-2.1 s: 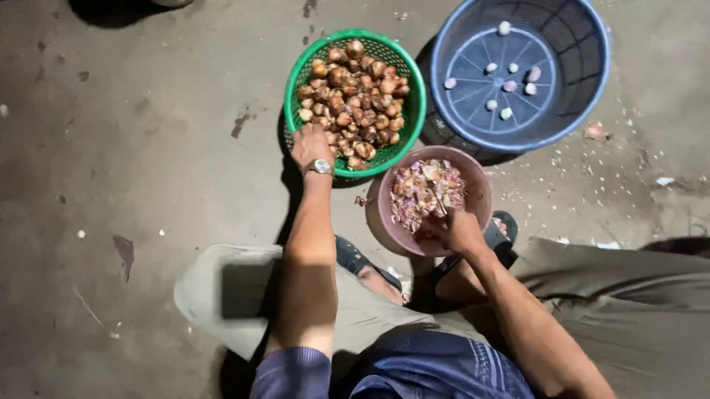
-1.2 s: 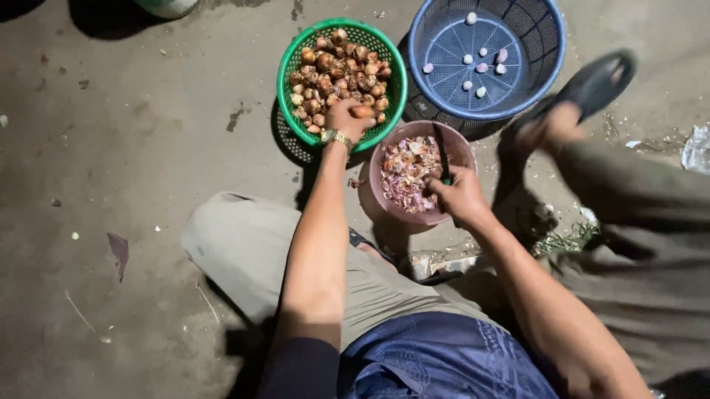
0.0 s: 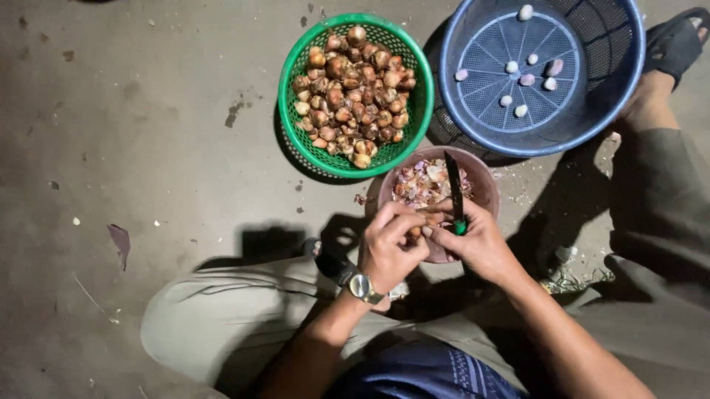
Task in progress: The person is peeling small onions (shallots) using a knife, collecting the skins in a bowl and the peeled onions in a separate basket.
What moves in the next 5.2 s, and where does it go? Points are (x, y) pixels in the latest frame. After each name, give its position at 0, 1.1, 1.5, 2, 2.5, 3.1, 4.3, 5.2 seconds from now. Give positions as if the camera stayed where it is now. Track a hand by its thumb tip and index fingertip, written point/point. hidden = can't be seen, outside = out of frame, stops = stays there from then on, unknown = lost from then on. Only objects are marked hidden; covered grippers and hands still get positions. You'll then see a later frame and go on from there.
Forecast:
green-handled knife: (456, 199) (440, 205) (447, 206) (452, 209) (467, 200) (419, 215) (444, 210) (445, 226)
small shallot: (417, 229) (419, 231) (421, 230) (421, 234) (428, 221) (411, 204) (421, 225) (425, 229)
left hand: (421, 237)/(424, 224) (420, 242)/(416, 230) (423, 243)/(420, 228) (424, 244)/(419, 231) (430, 234)/(422, 210) (411, 219)/(396, 200) (424, 236)/(423, 218) (426, 225)/(428, 227)
right hand: (429, 234)/(433, 213) (424, 241)/(422, 225) (432, 245)/(429, 225) (430, 245)/(428, 226) (435, 233)/(437, 212) (435, 234)/(424, 195) (433, 235)/(440, 233) (427, 237)/(434, 226)

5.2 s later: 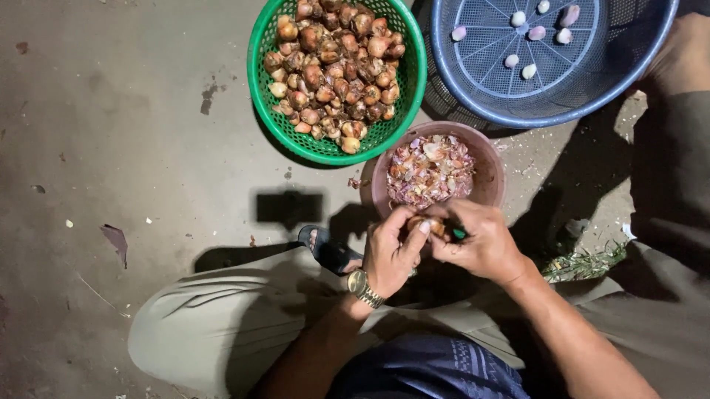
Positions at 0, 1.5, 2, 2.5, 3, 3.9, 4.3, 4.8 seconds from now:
green-handled knife: (444, 223) (445, 122) (438, 198) (423, 226) (435, 226) (423, 231) (420, 226) (420, 225)
small shallot: (422, 226) (394, 201) (404, 201) (409, 209) (406, 213) (406, 222) stops
reddish shallot clove: hidden (384, 113) (368, 134) stops
left hand: (423, 222)/(425, 222) (401, 205)/(394, 188) (405, 214)/(400, 191) (409, 222)/(398, 205) (416, 222)/(400, 204) (417, 231)/(400, 216) (419, 229)/(398, 215) (419, 233)/(403, 225)
right hand: (424, 235)/(432, 222) (418, 144)/(418, 132) (459, 224)/(438, 196) (441, 253)/(426, 202) (448, 250)/(434, 199) (436, 254)/(419, 211) (436, 248)/(419, 213) (432, 247)/(417, 217)

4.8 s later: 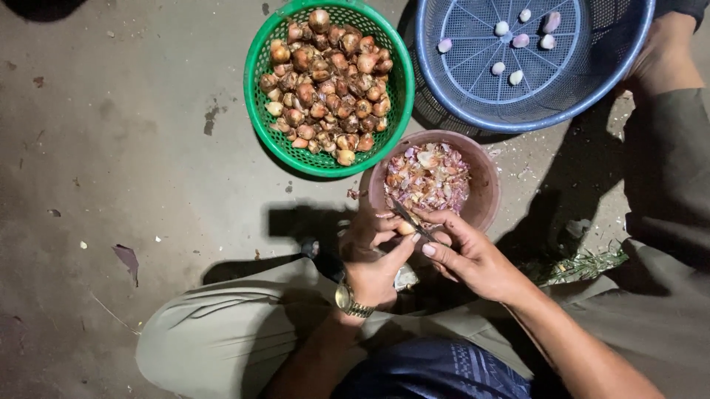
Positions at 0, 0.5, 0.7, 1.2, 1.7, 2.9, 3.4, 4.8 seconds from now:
green-handled knife: (417, 227) (431, 229) (431, 225) (444, 234) (430, 237) (418, 233) stops
left hand: (417, 235)/(401, 228) (415, 235)/(404, 220) (411, 230)/(403, 211) (395, 225)/(390, 214) (399, 218)/(387, 207) (399, 231)/(385, 216) (412, 231)/(395, 223) (407, 222)/(392, 206)
right hand: (430, 248)/(415, 220) (439, 240)/(428, 220) (440, 236)/(429, 216) (438, 222)/(433, 202) (433, 246)/(416, 209) (432, 259)/(414, 213) (431, 252)/(416, 218) (427, 243)/(418, 219)

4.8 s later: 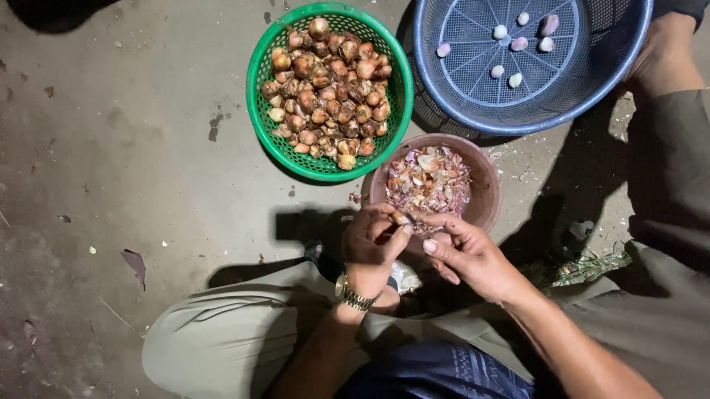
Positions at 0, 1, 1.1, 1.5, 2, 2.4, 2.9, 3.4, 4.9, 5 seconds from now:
green-handled knife: (422, 229) (438, 219) (434, 225) (429, 232) (429, 227) (420, 233) (437, 206) (429, 226) (452, 211) (448, 196)
small shallot: (403, 221) (400, 220) (398, 222) (405, 225) (407, 226) (402, 226) (402, 220) (405, 215) (411, 233) (410, 226)
left hand: (410, 224)/(394, 208) (397, 223)/(394, 208) (398, 224)/(397, 205) (405, 231)/(397, 213) (403, 229)/(402, 212) (402, 231)/(393, 214) (397, 232)/(397, 213) (397, 222)/(395, 207) (408, 235)/(403, 222) (406, 231)/(400, 218)
right hand: (429, 244)/(421, 221) (442, 235)/(432, 192) (444, 242)/(431, 198) (444, 248)/(424, 210) (444, 240)/(428, 212) (433, 248)/(416, 221) (444, 221)/(435, 192) (439, 243)/(422, 204) (442, 238)/(442, 184) (443, 234)/(446, 182)

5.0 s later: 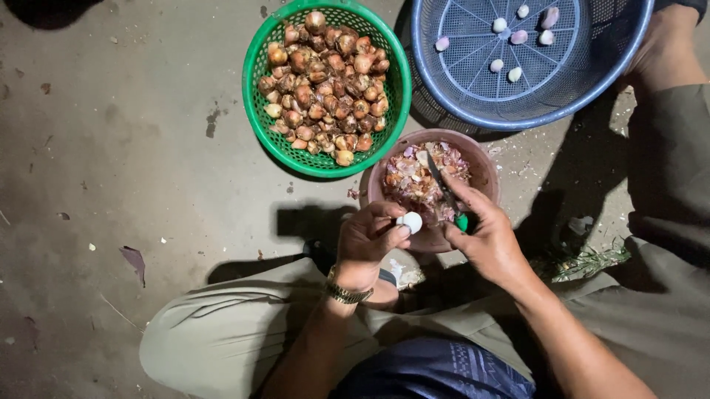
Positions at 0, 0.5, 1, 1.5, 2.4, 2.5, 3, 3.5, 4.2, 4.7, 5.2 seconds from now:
green-handled knife: (447, 193) (438, 204) (462, 205) (467, 196) (448, 200) (447, 202) (445, 208) (425, 205) outside hidden hidden
small shallot: (409, 223) (424, 230) (400, 222) (520, 81) stops
brown shallot: hidden hidden hidden hidden hidden hidden hidden hidden (322, 146) (313, 139) (306, 143)
pale piece of shallot skin: hidden (377, 114) (377, 114) (377, 114) (376, 117) (372, 134) hidden hidden hidden hidden hidden
left hand: (404, 228)/(398, 215) (417, 241)/(417, 222) (403, 200)/(409, 201) (351, 111)/(353, 100) (376, 123)/(372, 114) (371, 131)/(366, 123) (378, 175)/(386, 167) (330, 110)/(330, 99) (328, 150)/(323, 136) (319, 146)/(309, 132) (306, 150)/(297, 133)
right hand: (442, 231)/(444, 178) (430, 248)/(435, 189) (441, 219)/(460, 166) (448, 209)/(451, 222) (436, 218)/(440, 175) (434, 217)/(440, 174) (440, 221)/(445, 181) (426, 232)/(423, 191) outside unknown

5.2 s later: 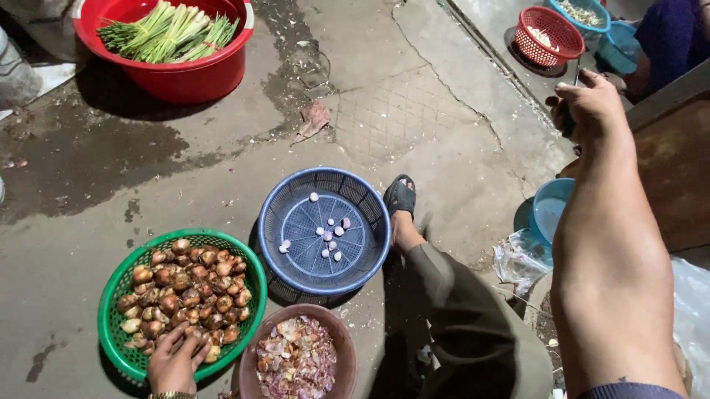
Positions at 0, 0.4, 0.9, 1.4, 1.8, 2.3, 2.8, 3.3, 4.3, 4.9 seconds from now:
green-handled knife: (574, 98) (561, 89) (560, 89) (359, 339) (336, 373) (345, 390) (329, 390) (329, 386) (330, 376) (342, 350)
brown shallot: (194, 334) (220, 334) (255, 378) (274, 372) (293, 378) (305, 385) (308, 387) (316, 386) (321, 386) (310, 387)
left hand: (195, 339)/(185, 326) (221, 338)/(215, 326) (252, 393)/(252, 369) (267, 386)/(265, 364) (287, 394)/(284, 368) outside/(298, 379) (318, 394)/(305, 384) (326, 392)/(309, 392) (317, 389)/(314, 380) (303, 397)/(305, 375)
right hand: (561, 87)/(580, 68) (550, 89)/(569, 62) (551, 83)/(564, 56) (355, 350)/(339, 307) (346, 380)/(328, 359) (347, 390)/(322, 370) outside/(323, 373) outside/(321, 377) (342, 385)/(331, 372) (350, 363)/(344, 348)

